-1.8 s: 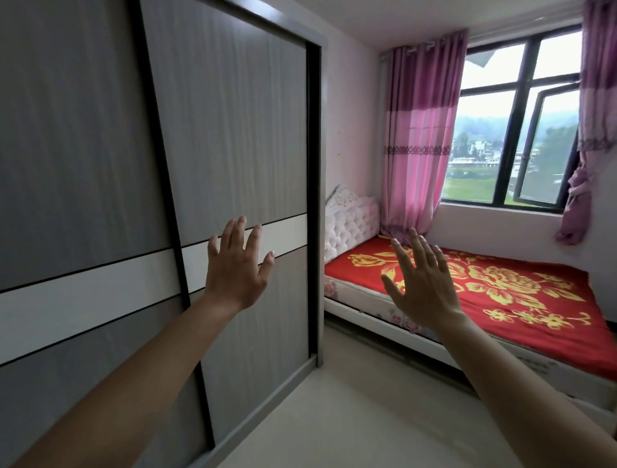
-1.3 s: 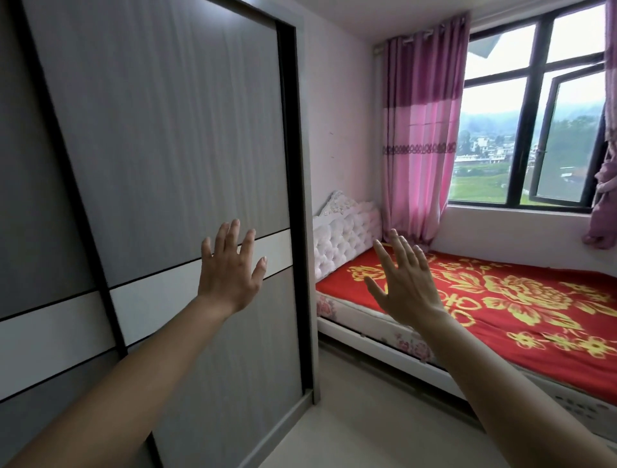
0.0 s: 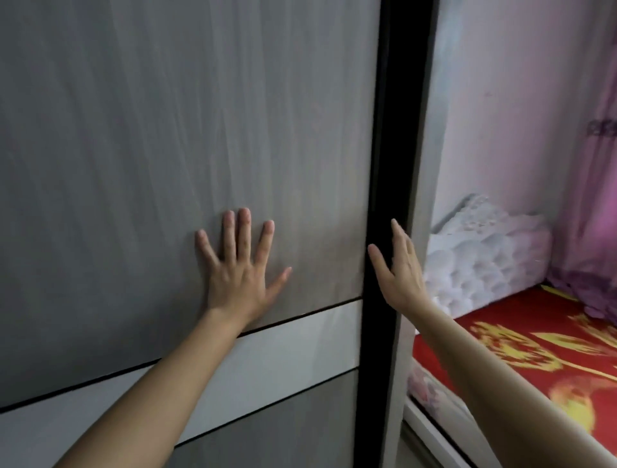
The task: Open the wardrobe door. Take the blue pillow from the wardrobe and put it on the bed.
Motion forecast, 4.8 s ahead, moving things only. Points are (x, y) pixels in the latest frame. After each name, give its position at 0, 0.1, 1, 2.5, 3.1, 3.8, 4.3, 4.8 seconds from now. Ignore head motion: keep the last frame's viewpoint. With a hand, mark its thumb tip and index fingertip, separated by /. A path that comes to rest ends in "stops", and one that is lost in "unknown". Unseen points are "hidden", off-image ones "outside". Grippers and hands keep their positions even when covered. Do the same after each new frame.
gray sliding wardrobe door with white stripe: (178, 227) (178, 227) (122, 258) outside outside outside outside hidden
left hand: (286, 265)/(265, 220) (286, 263)/(264, 219) (227, 270)/(202, 227) outside outside (261, 381)/(253, 359) (248, 437)/(238, 418) (240, 439)/(233, 429)
right hand: (372, 246)/(395, 220) (363, 246)/(379, 229) (329, 262)/(339, 251) outside (107, 387)/(117, 342) (316, 372)/(320, 346) (288, 418)/(293, 397) (272, 430)/(278, 413)

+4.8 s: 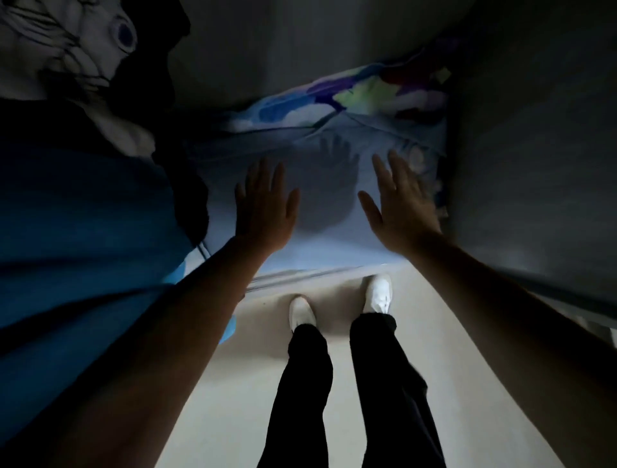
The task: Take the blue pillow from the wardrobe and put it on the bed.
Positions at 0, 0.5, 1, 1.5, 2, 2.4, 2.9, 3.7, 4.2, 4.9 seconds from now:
blue pillow: (318, 198) (318, 198) (322, 226) (355, 276) (426, 381) outside outside outside outside outside
left hand: (294, 193)/(277, 166) (296, 181)/(276, 129) (304, 218)/(282, 185) (322, 303)/(316, 255) (412, 407)/(443, 380) outside unknown
right hand: (363, 194)/(378, 157) (330, 145)/(340, 117) (332, 201)/(351, 163) (377, 314)/(393, 280) outside/(517, 456) outside unknown

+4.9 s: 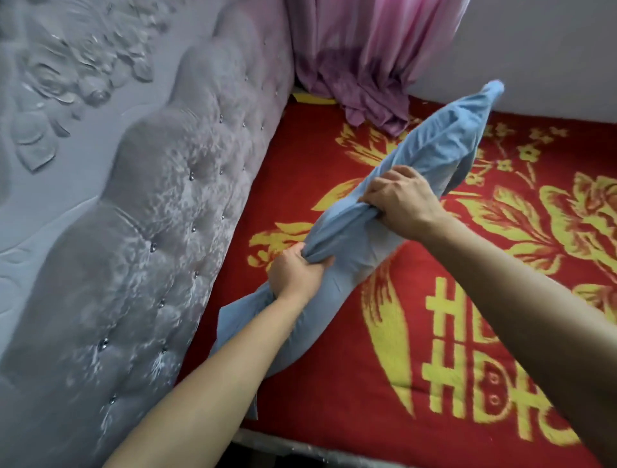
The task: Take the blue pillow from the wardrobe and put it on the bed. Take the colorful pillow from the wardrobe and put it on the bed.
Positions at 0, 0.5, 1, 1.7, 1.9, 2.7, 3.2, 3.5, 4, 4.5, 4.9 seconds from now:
blue pillow: (347, 246) (341, 268) (309, 259) (298, 243) (296, 240) (294, 256) stops
left hand: (333, 255)/(317, 263) (322, 248)/(307, 253) (250, 266)/(238, 260) (238, 244)/(232, 240) (260, 268)/(246, 257) (280, 226)/(256, 194) (508, 240)/(494, 80) unknown
right hand: (374, 206)/(361, 201) (345, 223)/(331, 209) (313, 260)/(330, 246) (329, 236)/(349, 226) (315, 268)/(331, 252) (355, 238)/(379, 197) outside unknown

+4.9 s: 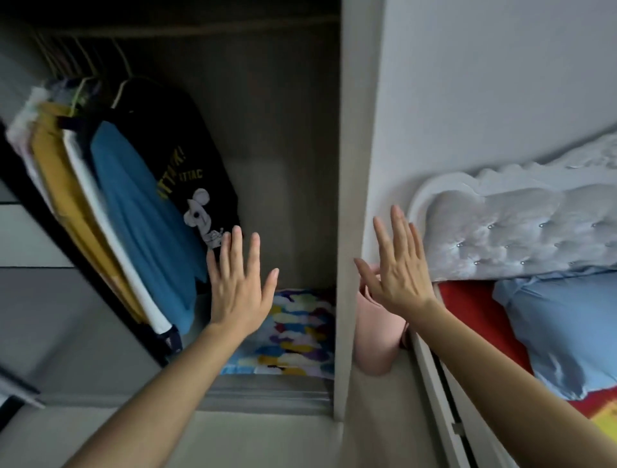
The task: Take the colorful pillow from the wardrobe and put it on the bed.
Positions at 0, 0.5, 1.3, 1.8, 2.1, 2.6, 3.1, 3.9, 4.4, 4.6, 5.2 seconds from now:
colorful patterned pillow: (280, 333) (280, 333) (280, 333) (280, 333) (280, 333) (262, 314) (247, 291) (197, 294) (188, 453) outside (432, 457)
left hand: (274, 270)/(251, 236) (213, 286)/(201, 260) (248, 323)/(245, 303) (260, 364)/(266, 343) (263, 363)/(268, 348) (255, 347)/(255, 346) (241, 337)/(246, 321) (227, 342)/(236, 325) (243, 438)/(248, 410) outside/(266, 441) (405, 437)/(444, 393)
right hand: (360, 256)/(381, 215) (283, 290)/(294, 258) (279, 319)/(287, 300) (284, 368)/(288, 346) (286, 367)/(289, 350) (282, 354)/(284, 342) (266, 334)/(264, 326) (248, 339)/(249, 324) (277, 444)/(277, 414) outside/(304, 443) outside/(486, 448)

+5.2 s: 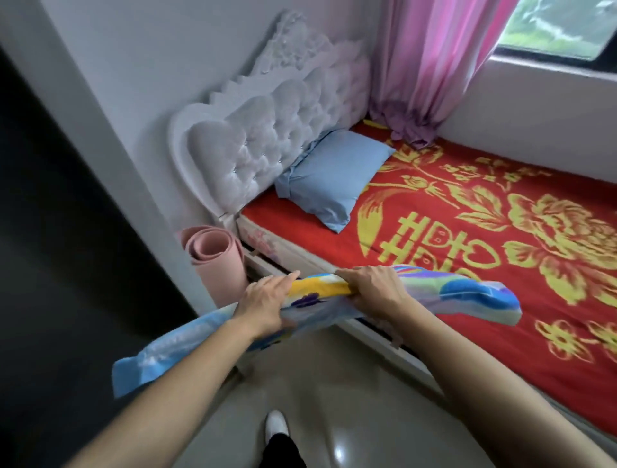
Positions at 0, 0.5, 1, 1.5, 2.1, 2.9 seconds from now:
colorful patterned pillow: (320, 304) (341, 213) (337, 161) (339, 138) (337, 154) (336, 161)
left hand: (296, 320)/(296, 271) (315, 196)/(320, 187) (329, 129)/(330, 129) (335, 105)/(326, 111) (318, 135)/(317, 136) (304, 160)/(304, 152)
right hand: (350, 297)/(336, 276) (376, 190)/(370, 173) (377, 129)/(375, 116) (352, 125)/(371, 126) (324, 161)/(335, 160) (334, 158)/(356, 160)

